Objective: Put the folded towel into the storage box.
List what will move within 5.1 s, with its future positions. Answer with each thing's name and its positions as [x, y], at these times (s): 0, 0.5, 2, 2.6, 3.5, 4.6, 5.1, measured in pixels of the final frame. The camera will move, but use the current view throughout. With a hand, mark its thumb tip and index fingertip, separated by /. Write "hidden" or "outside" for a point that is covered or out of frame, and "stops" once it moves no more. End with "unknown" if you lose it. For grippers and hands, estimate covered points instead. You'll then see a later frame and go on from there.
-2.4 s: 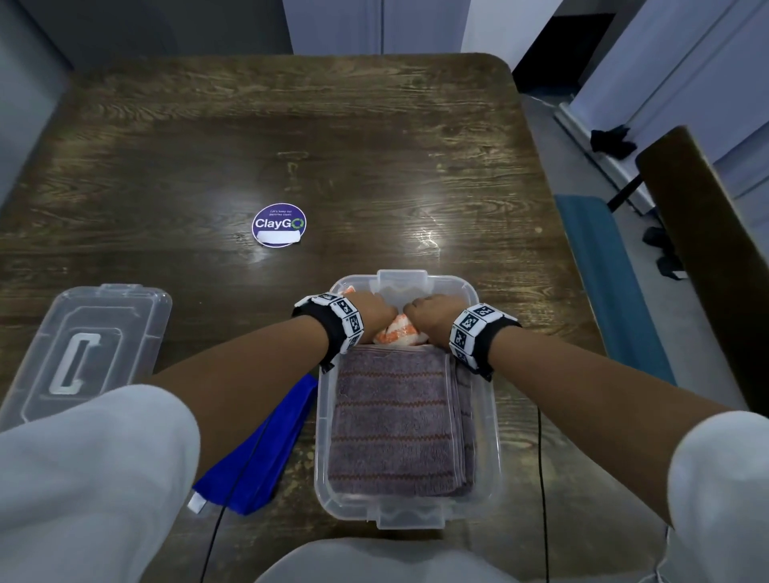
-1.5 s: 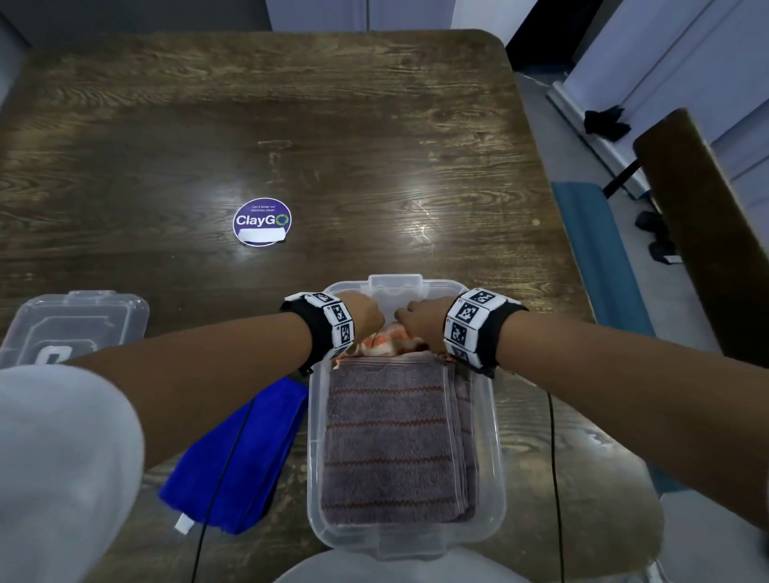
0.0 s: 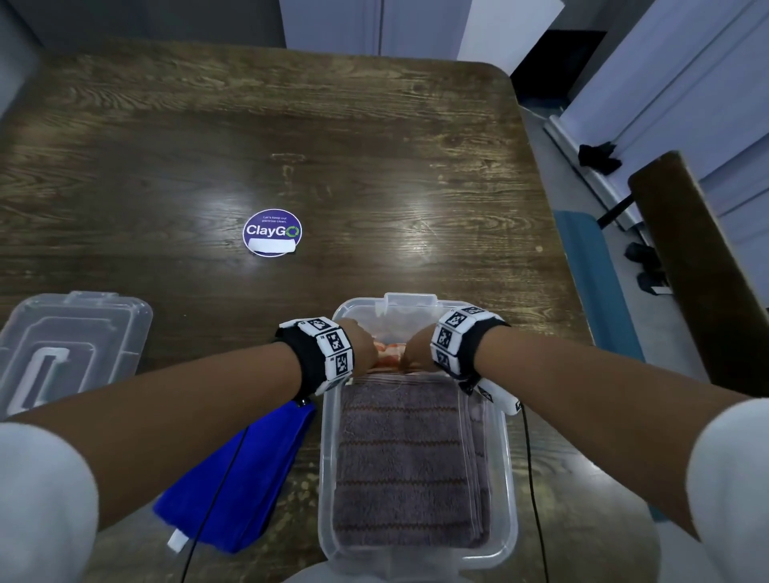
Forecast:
orange and white patterned cloth: [389, 353] [395, 374] [395, 374] [395, 374] [395, 374] hidden hidden
folded blue towel: [238, 477] [238, 477] [221, 431] [248, 423] [409, 335] [406, 350] [407, 354]
left hand: [371, 358]/[369, 345] [303, 329]/[328, 327] [237, 406]/[237, 386] [246, 352]/[247, 359] [394, 290]/[399, 274] [380, 336]/[377, 328] [383, 366]/[376, 338]
right hand: [431, 363]/[409, 359] [380, 334]/[381, 347] [237, 445]/[256, 407] [249, 409]/[263, 372] [457, 327]/[462, 304] [422, 350]/[421, 333] [426, 361]/[425, 334]

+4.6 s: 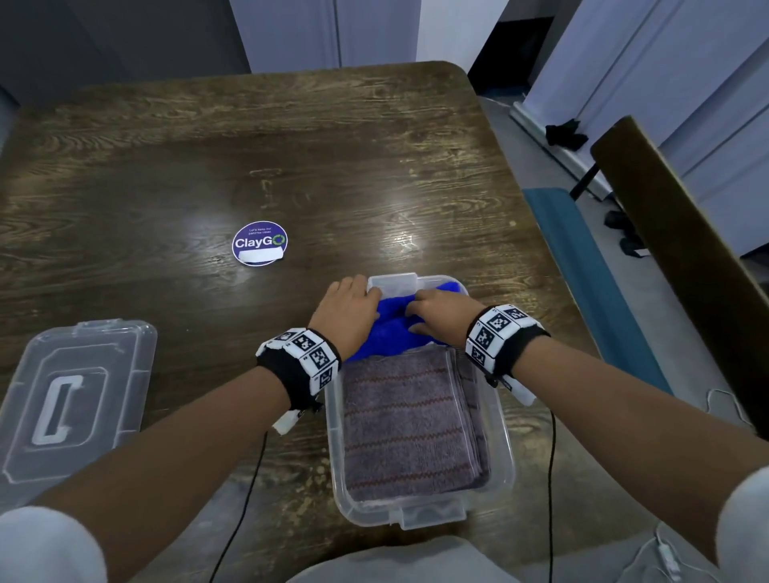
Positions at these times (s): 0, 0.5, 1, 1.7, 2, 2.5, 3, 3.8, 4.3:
folded blue towel: [394, 325] [397, 331] [396, 333] [381, 341] stops
clear plastic lid with white handle: [67, 409] [67, 409] [67, 409] [67, 409] [67, 409] [78, 406] [95, 402] [170, 360] [272, 338]
left hand: [370, 317]/[365, 310] [377, 346]/[367, 322] [372, 335]/[372, 322] [278, 335]/[293, 327] [169, 396]/[179, 389] [77, 424]/[55, 402] [44, 426]/outside [81, 377]/[72, 393] [172, 332]/[177, 328]
right hand: [409, 324]/[407, 310] [415, 335]/[412, 312] [419, 322]/[416, 314] [319, 318]/[325, 316] [189, 380]/[194, 362] [133, 426]/[146, 389] [118, 431]/[144, 402] [201, 334]/[226, 331] [327, 294]/[356, 286]

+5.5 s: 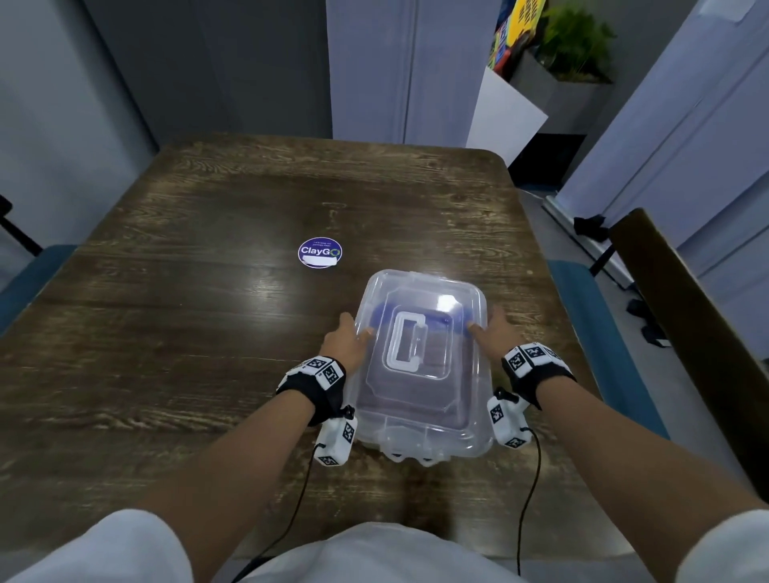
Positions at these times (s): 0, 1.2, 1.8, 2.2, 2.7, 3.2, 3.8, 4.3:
folded blue towel: [421, 320] [401, 336] [393, 336] stops
clear plastic lid with white handle: [419, 355] [365, 348] [347, 333] [342, 332] [337, 327] stops
clear plastic storage box: [421, 375] [368, 364] [349, 352] [345, 351] [338, 344] stops
left hand: [368, 329]/[353, 334] [281, 317]/[267, 320] [255, 316]/[260, 327] [266, 313]/[265, 311] [264, 303]/[249, 327] [264, 304]/[248, 311] [343, 331]/[314, 289] [344, 332]/[313, 289]
right hand: [470, 325]/[490, 309] [426, 328]/[445, 312] [398, 344]/[431, 322] [387, 326]/[431, 315] [395, 320]/[429, 321] [393, 320]/[429, 320] [396, 322]/[441, 324] [392, 321]/[415, 333]

